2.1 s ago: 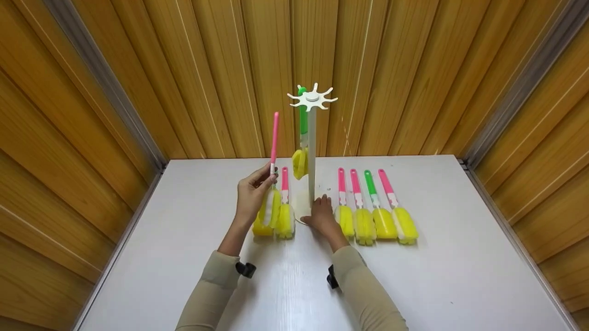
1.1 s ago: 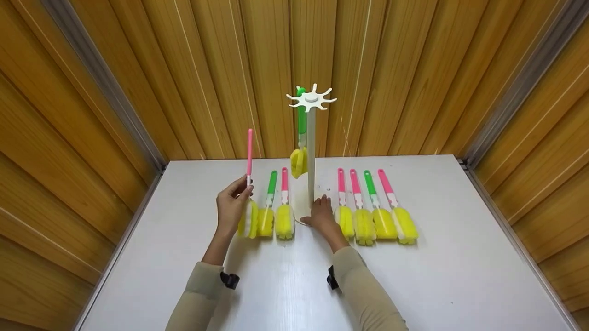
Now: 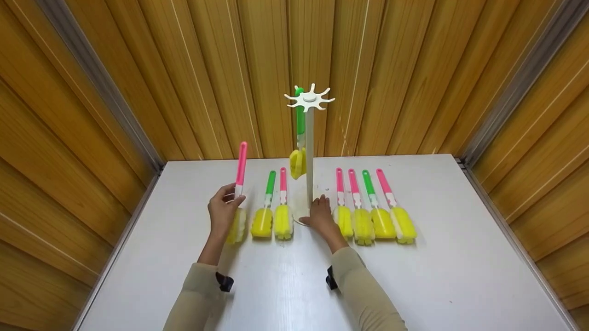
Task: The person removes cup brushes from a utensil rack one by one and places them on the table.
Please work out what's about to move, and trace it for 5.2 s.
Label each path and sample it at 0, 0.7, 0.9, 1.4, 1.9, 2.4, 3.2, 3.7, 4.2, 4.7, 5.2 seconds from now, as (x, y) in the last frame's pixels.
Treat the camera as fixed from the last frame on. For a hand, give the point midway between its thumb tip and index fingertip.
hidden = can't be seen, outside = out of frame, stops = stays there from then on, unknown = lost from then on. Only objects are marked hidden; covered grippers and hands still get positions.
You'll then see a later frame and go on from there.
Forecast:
pink-handled sponge cup brush: (238, 193) (239, 192) (239, 188) (246, 192) (249, 198) stops

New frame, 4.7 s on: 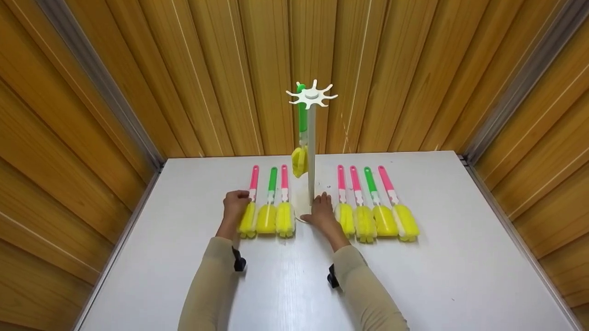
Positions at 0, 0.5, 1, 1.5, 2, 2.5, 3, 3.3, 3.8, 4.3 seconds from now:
green-handled sponge cup brush: (303, 137) (303, 137) (303, 137) (303, 137) (299, 138) (296, 140) (295, 138) (295, 136) (290, 134) (273, 135)
left hand: (254, 199) (257, 190) (284, 160) (308, 140) (303, 143) (300, 145) (300, 144) (300, 142) (295, 140) (280, 141)

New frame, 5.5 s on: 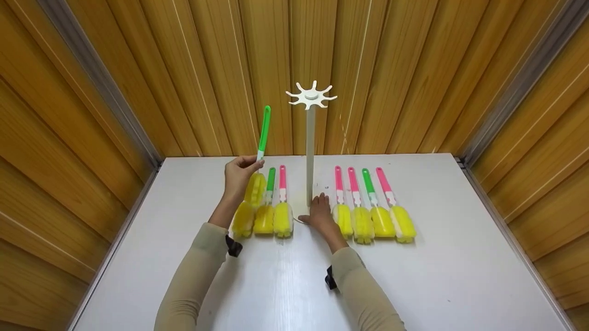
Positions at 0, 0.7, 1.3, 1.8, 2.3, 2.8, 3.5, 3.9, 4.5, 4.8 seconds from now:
green-handled sponge cup brush: (260, 155) (249, 163) (235, 165) (222, 171) (218, 178) (219, 187) (229, 189) (230, 194) (230, 197) (233, 197)
left hand: (266, 162) (255, 169) (239, 170) (225, 175) (221, 184) (220, 191) (231, 193) (232, 198) stops

